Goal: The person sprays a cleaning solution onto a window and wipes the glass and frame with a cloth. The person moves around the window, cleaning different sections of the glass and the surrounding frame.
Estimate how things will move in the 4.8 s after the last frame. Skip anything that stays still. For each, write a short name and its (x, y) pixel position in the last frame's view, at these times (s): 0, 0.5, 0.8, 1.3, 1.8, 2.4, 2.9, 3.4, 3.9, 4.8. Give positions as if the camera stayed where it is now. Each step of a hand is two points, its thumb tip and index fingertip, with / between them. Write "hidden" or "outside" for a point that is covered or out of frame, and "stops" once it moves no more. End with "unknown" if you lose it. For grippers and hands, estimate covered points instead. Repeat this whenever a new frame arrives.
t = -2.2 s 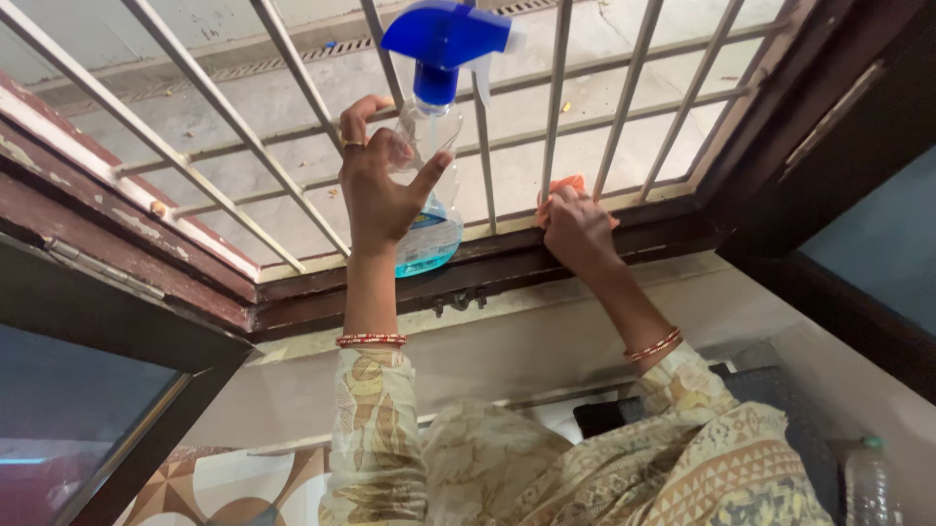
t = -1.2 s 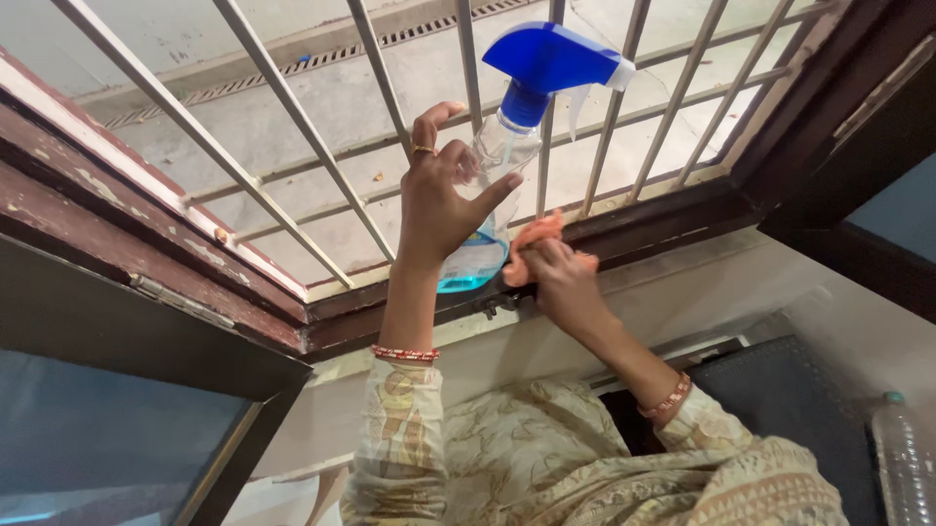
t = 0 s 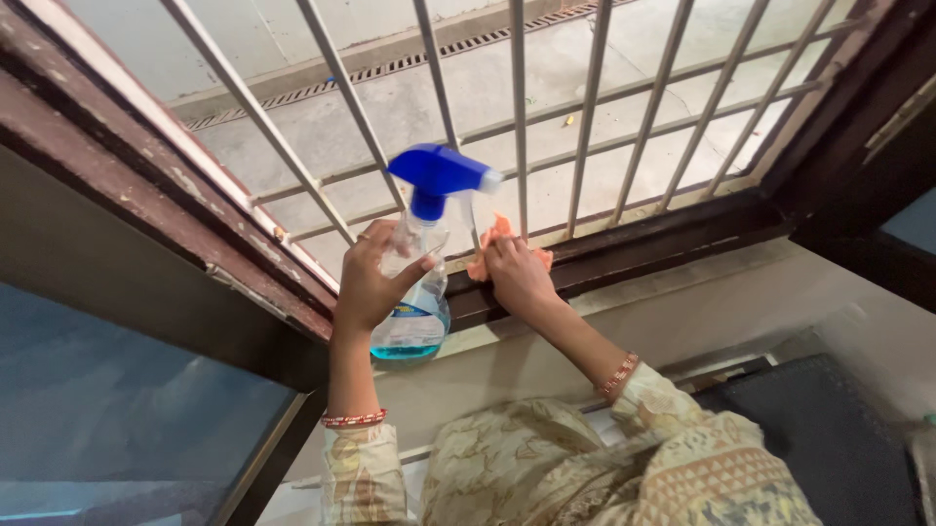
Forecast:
clear spray bottle with blue trigger head: (420, 260) (415, 267) (415, 264) (416, 257) (444, 240) (524, 242) (454, 287) (404, 323) (451, 291) (584, 212)
orange cleaning cloth: (502, 247) (469, 262) (473, 269) (511, 268) (688, 218) (736, 221) (600, 254) (450, 293) (495, 276) (738, 182)
left hand: (438, 261)/(411, 237) (430, 263)/(412, 246) (426, 264)/(410, 241) (420, 260)/(410, 233) (451, 240)/(418, 213) (539, 234)/(510, 216) (468, 276)/(446, 260) (420, 323)/(392, 307) (461, 287)/(446, 268) (598, 202)/(566, 171)
right hand: (502, 276)/(492, 250) (458, 287)/(449, 259) (460, 302)/(452, 276) (516, 291)/(502, 266) (686, 232)/(684, 216) (722, 246)/(722, 222) (584, 277)/(588, 265) (402, 327)/(391, 299) (443, 307)/(433, 284) (725, 192)/(729, 176)

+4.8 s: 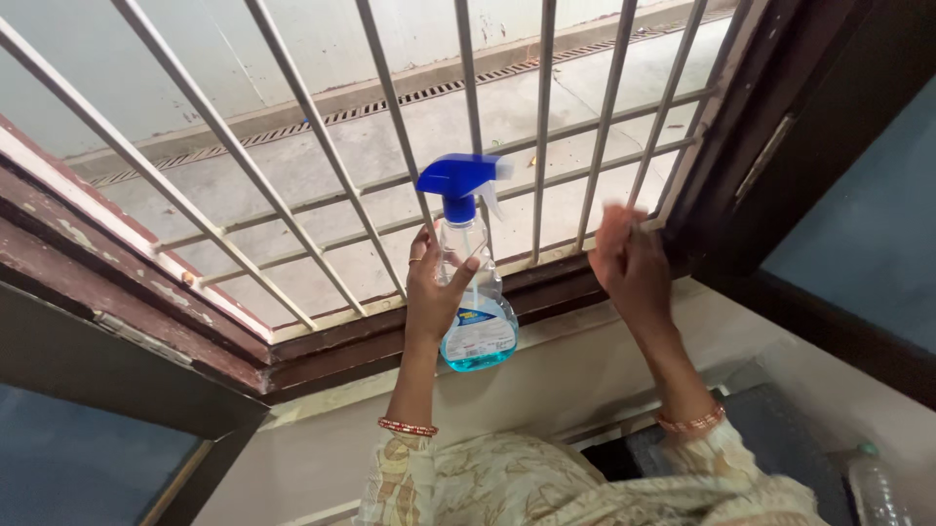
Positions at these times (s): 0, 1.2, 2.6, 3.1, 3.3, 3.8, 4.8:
clear spray bottle with blue trigger head: (469, 269) (440, 277) (430, 281) (439, 284) (439, 283) (433, 292) (475, 300)
orange cleaning cloth: (616, 235) (558, 238) (506, 260) (513, 189) (517, 204) (516, 216) (586, 189)
left hand: (478, 260)/(453, 229) (443, 268)/(422, 240) (432, 276)/(426, 248) (439, 282)/(425, 249) (437, 283)/(421, 247) (431, 293)/(411, 253) (492, 294)/(447, 276)
right hand: (604, 245)/(609, 229) (551, 240)/(559, 224) (500, 267)/(509, 249) (512, 193)/(517, 188) (506, 207)/(521, 187) (503, 218)/(517, 200) (594, 184)/(594, 181)

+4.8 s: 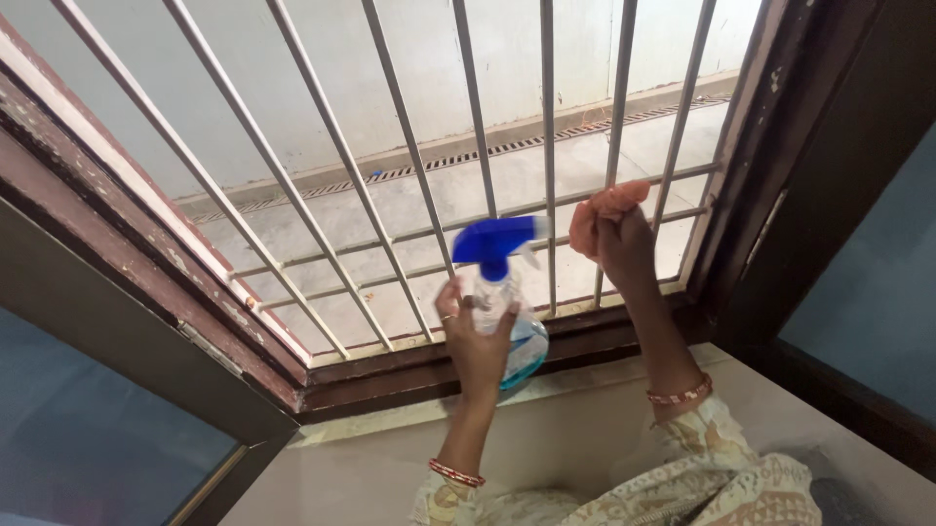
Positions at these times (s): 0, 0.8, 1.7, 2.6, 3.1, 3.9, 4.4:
orange cleaning cloth: (603, 213) (586, 237) (661, 201) (633, 315) (639, 289) (612, 269) (596, 292)
left hand: (517, 301)/(478, 286) (519, 300)/(506, 280) (516, 295)/(501, 271) (514, 290)/(500, 267) (506, 290)/(494, 264) (500, 286)/(495, 269) (500, 284)/(496, 267)
right hand: (609, 208)/(610, 207) (578, 241)/(590, 225) (660, 215)/(669, 203) (632, 311)/(639, 297) (644, 288)/(652, 263) (609, 295)/(616, 278) (588, 303)/(577, 283)

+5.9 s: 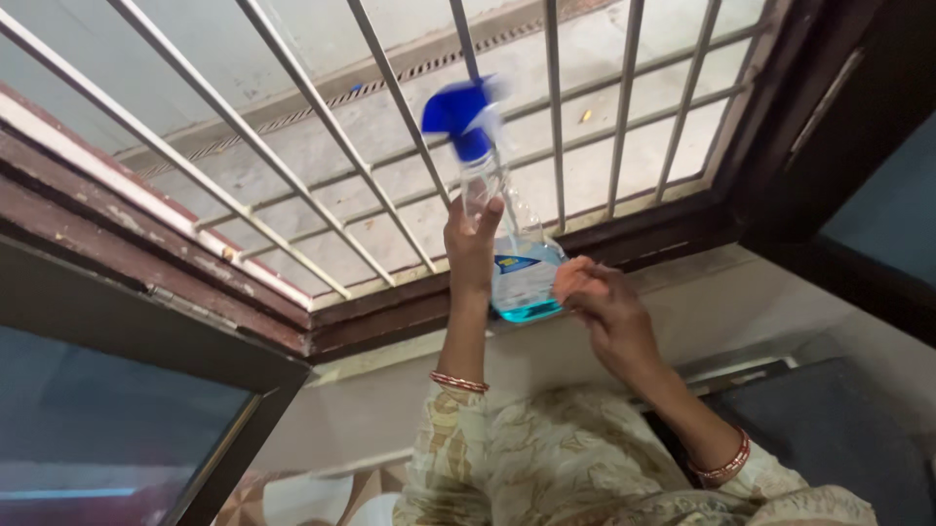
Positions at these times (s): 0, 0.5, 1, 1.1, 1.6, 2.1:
clear spray bottle with blue trigger head: (499, 212) (431, 210) (406, 216) (401, 214) (334, 231) (268, 275)
orange cleaning cloth: (579, 281) (465, 355) (426, 362) (427, 366) (449, 366) (436, 275)
left hand: (500, 199)/(483, 182) (400, 208)/(416, 194) (393, 215)/(406, 210) (391, 215)/(407, 209) (319, 235)/(336, 221) (273, 275)/(251, 243)
right hand: (588, 307)/(574, 292) (462, 342)/(442, 326) (419, 354)/(422, 356) (424, 360)/(423, 360) (444, 349)/(443, 349) (434, 304)/(415, 269)

